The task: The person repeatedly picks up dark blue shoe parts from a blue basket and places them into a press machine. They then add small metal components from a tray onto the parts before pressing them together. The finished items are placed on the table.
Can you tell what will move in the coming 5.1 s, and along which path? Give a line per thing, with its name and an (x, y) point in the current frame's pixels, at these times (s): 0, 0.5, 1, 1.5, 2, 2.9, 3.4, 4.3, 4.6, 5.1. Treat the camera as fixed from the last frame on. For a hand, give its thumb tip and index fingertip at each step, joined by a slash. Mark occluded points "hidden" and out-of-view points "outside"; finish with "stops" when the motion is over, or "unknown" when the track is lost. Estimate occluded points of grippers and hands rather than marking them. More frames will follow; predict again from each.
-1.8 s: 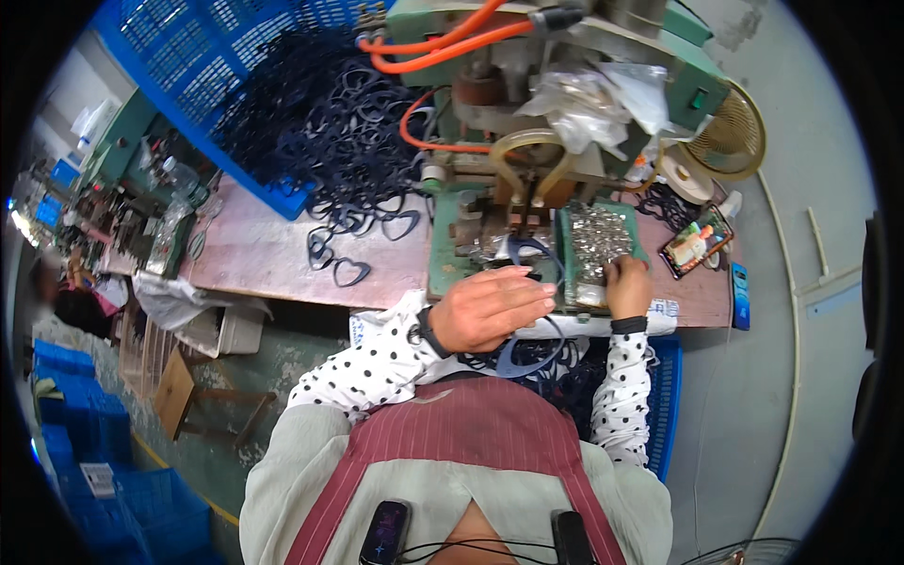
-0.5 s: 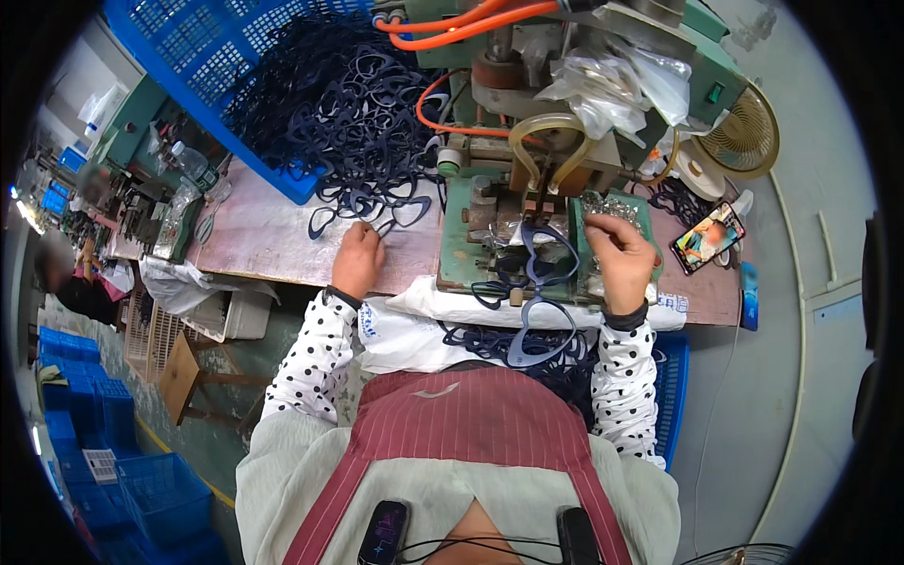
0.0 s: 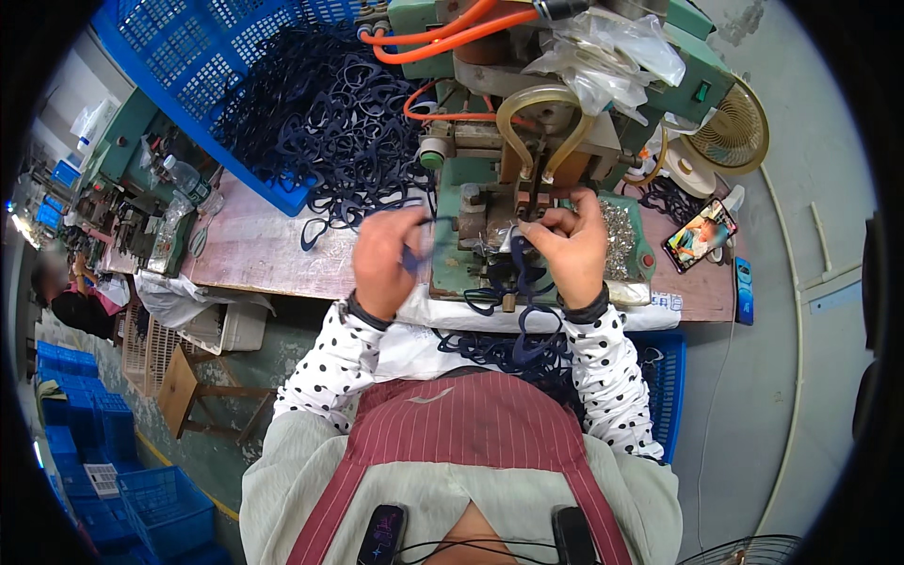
dark blue heart-shaped glasses frame: (422, 249) (535, 298) (538, 298) (537, 298) (537, 298) hidden hidden hidden hidden hidden
dark blue heart-shaped glasses frame: (382, 218) (382, 218) (382, 218) (386, 215) (397, 209) (535, 306) (533, 300) stops
left hand: (420, 233)/(420, 214) (533, 316)/(555, 297) (521, 321)/(541, 302) (375, 205)/(372, 218) (397, 216)/(400, 199) (529, 324)/(563, 313) (532, 319)/(561, 309) (390, 195)/(385, 191) (356, 170)/(348, 179) (343, 173)/(351, 176)
right hand: (525, 224)/(553, 195) (619, 235)/(630, 223) (608, 247)/(611, 243) (617, 242)/(619, 240) (600, 234)/(602, 225) (559, 218)/(584, 193) (602, 259)/(612, 248) (626, 244)/(627, 239) (614, 232)/(616, 227) (533, 230)/(553, 208)

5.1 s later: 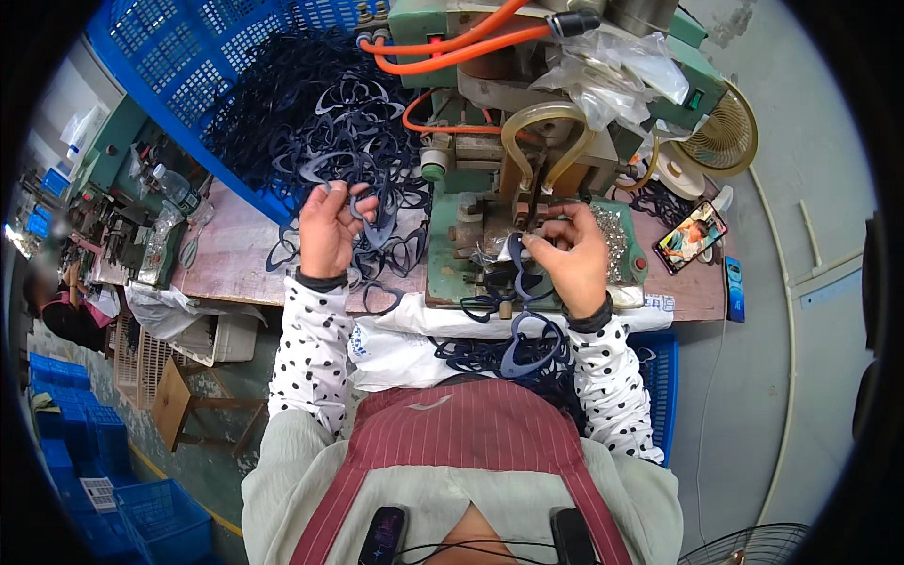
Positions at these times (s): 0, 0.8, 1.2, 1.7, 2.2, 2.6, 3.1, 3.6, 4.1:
dark blue heart-shaped glasses frame: (353, 203) (532, 306) (530, 311) (534, 306) (534, 306) (534, 306) hidden hidden hidden
dark blue heart-shaped glasses frame: hidden hidden hidden (429, 350) (408, 372) (423, 281) (473, 285) (533, 307) (534, 307)
left hand: (337, 183)/(345, 185) (528, 282)/(537, 287) (530, 276)/(537, 284) (433, 349)/(419, 361) (418, 364)/(426, 373) (426, 275)/(432, 262) (475, 278)/(493, 258) (529, 316)/(556, 303) (528, 323)/(557, 308)
right hand: (529, 238)/(548, 215) (619, 248)/(630, 237) (602, 259)/(607, 259) (616, 247)/(618, 245) (605, 243)/(605, 239) (540, 246)/(544, 223) (522, 231)/(545, 202) (617, 243)/(628, 231) (613, 249)/(614, 246)

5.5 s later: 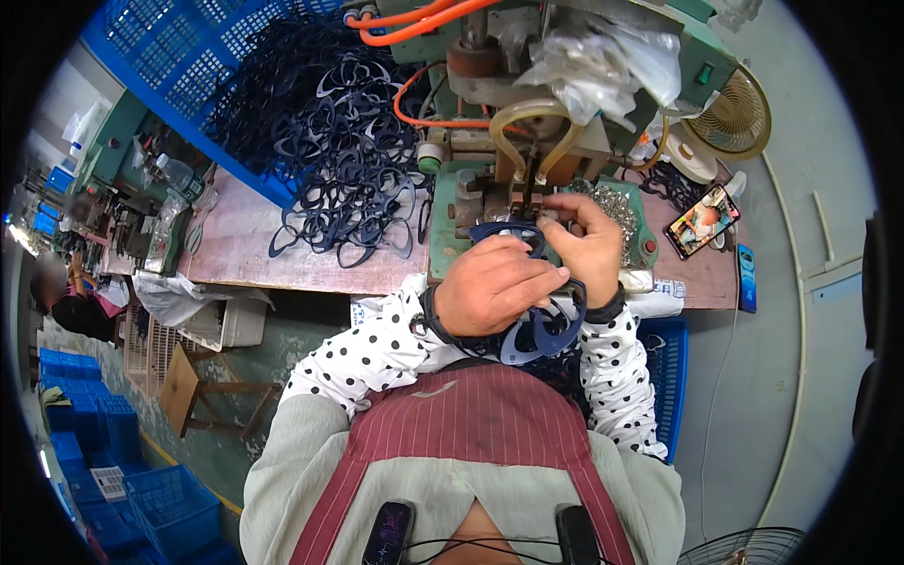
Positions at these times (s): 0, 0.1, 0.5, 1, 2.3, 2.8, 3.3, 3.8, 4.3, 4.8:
dark blue heart-shaped glasses frame: hidden hidden hidden hidden (482, 254) (523, 316) (462, 250) (451, 202) (537, 290) (535, 287)
left hand: (543, 302)/(561, 275) (542, 309)/(560, 282) (531, 311)/(565, 298) (530, 304)/(563, 294) (489, 263)/(517, 244) (531, 330)/(554, 314) (485, 241)/(498, 215) (453, 189)/(460, 161) (531, 304)/(561, 291) (534, 300)/(561, 287)
right hand: (542, 221)/(547, 202) (535, 210)/(553, 185) (583, 202)/(605, 176) (606, 232)/(611, 229) (563, 216)/(561, 199) (538, 206)/(565, 176) (524, 210)/(555, 178) (524, 212)/(554, 179) (546, 204)/(568, 176) (613, 250)/(623, 246)

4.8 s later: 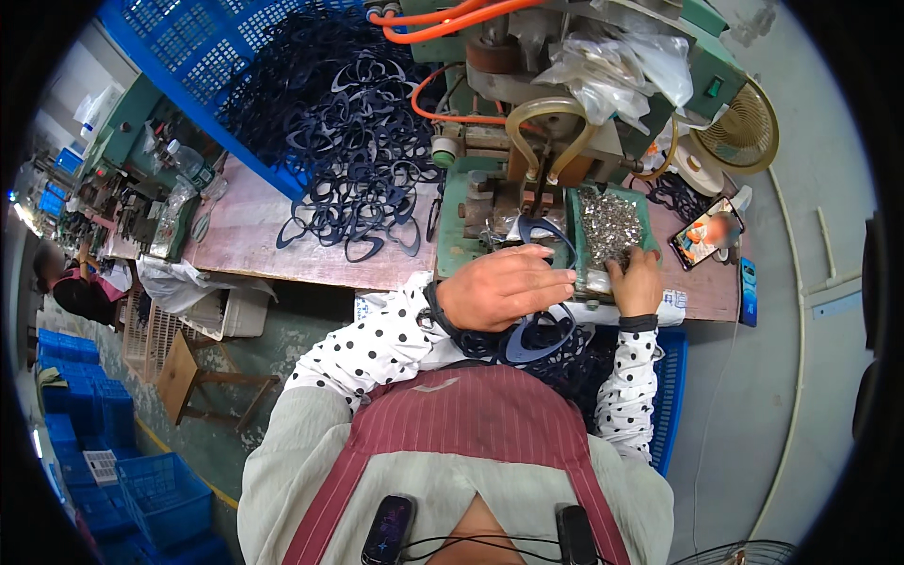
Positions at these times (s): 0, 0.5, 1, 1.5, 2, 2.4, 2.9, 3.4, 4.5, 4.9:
dark blue heart-shaped glasses frame: hidden hidden (396, 211) (391, 210) (481, 263) (435, 131) (543, 291) stops
dark blue heart-shaped glasses frame: hidden hidden hidden hidden hidden hidden hidden hidden (396, 214) (407, 191)
left hand: (542, 301)/(570, 290) (404, 193)/(405, 190) (397, 196)/(386, 200) (377, 184)/(376, 189) (484, 258)/(499, 242) (443, 139)/(459, 130) (539, 302)/(564, 291) (539, 308)/(567, 295) (388, 228)/(396, 219) (401, 193)/(403, 191)
right hand: (620, 258)/(631, 254) (633, 238)/(631, 236) (632, 240)/(634, 236) (566, 226)/(571, 210) (536, 210)/(568, 185) (540, 220)/(568, 189) (631, 229)/(645, 216) (622, 239)/(626, 240) (627, 231)/(629, 223) (552, 222)/(553, 203)

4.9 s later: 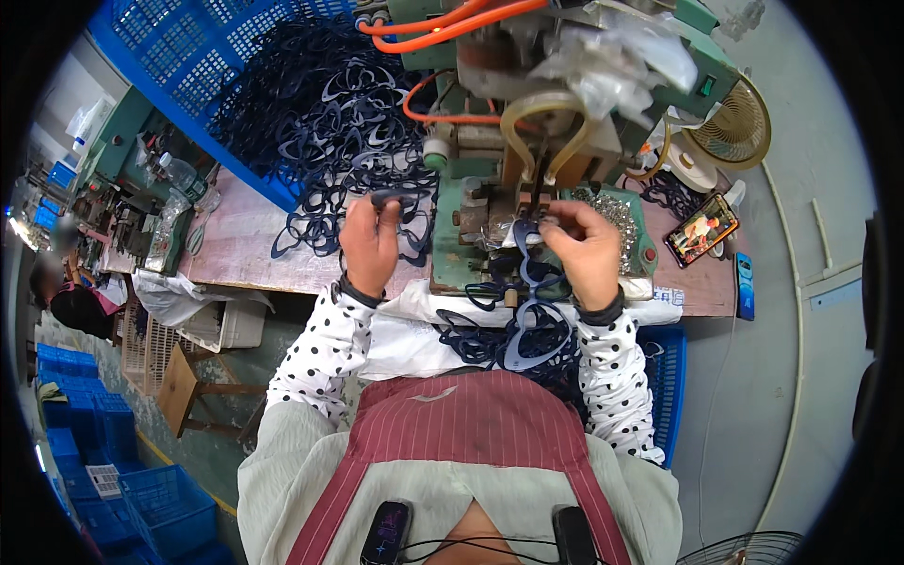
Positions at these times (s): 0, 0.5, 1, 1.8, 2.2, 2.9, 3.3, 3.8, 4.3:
dark blue heart-shaped glasses frame: (397, 201) (459, 210) (448, 159) (542, 290) (540, 292) (540, 292) (540, 292) hidden hidden
dark blue heart-shaped glasses frame: hidden hidden hidden hidden (399, 223) (469, 255) (535, 283) (539, 300) (542, 295)
left hand: (391, 203)/(393, 201) (458, 201)/(464, 181) (461, 181)/(464, 159) (536, 307)/(559, 291) (399, 231)/(409, 221) (458, 242)/(475, 224) (535, 298)/(563, 281) (529, 319)/(565, 312) (534, 309)/(564, 301)
right hand: (543, 226)/(543, 207) (529, 220)/(556, 188) (531, 220)/(559, 186) (612, 246)/(620, 243) (623, 238)/(624, 235) (590, 218)/(588, 206) (543, 229)/(560, 204) (563, 213)/(586, 184) (608, 243)/(615, 244)

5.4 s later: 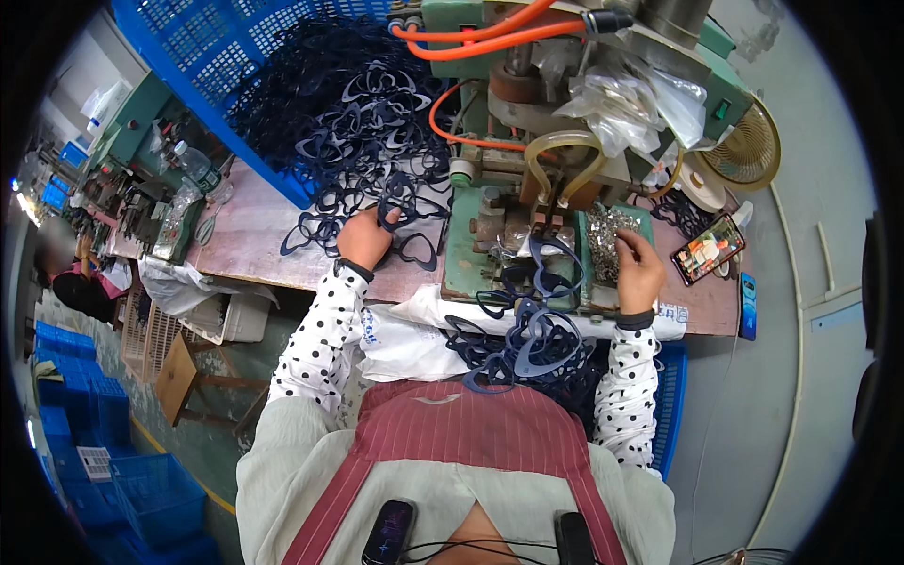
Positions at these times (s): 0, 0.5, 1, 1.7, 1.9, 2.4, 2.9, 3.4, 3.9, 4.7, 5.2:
dark blue heart-shaped glasses frame: (394, 209) (427, 276) (483, 205) (478, 183) (479, 180) (477, 194) (486, 201) (528, 313) (553, 302) (545, 307) (546, 307)
left hand: (400, 214)/(383, 222) (428, 253)/(435, 233) (460, 187)/(473, 178) (458, 183)/(468, 170) (459, 180)/(468, 171) (462, 187)/(474, 174) (472, 200)/(478, 189) (524, 325)/(544, 319) (547, 313)/(573, 301) (522, 338)/(526, 298) (511, 300)/(517, 288)
right hand: (622, 243)/(622, 238) (592, 235)/(594, 223) (619, 250)/(625, 246) (555, 235)/(565, 224) (543, 232)/(565, 214) (547, 228)/(576, 220) (549, 226)/(575, 212) (556, 225)/(559, 207) (649, 225)/(651, 221) (626, 253)/(628, 248) (622, 252)/(622, 242)

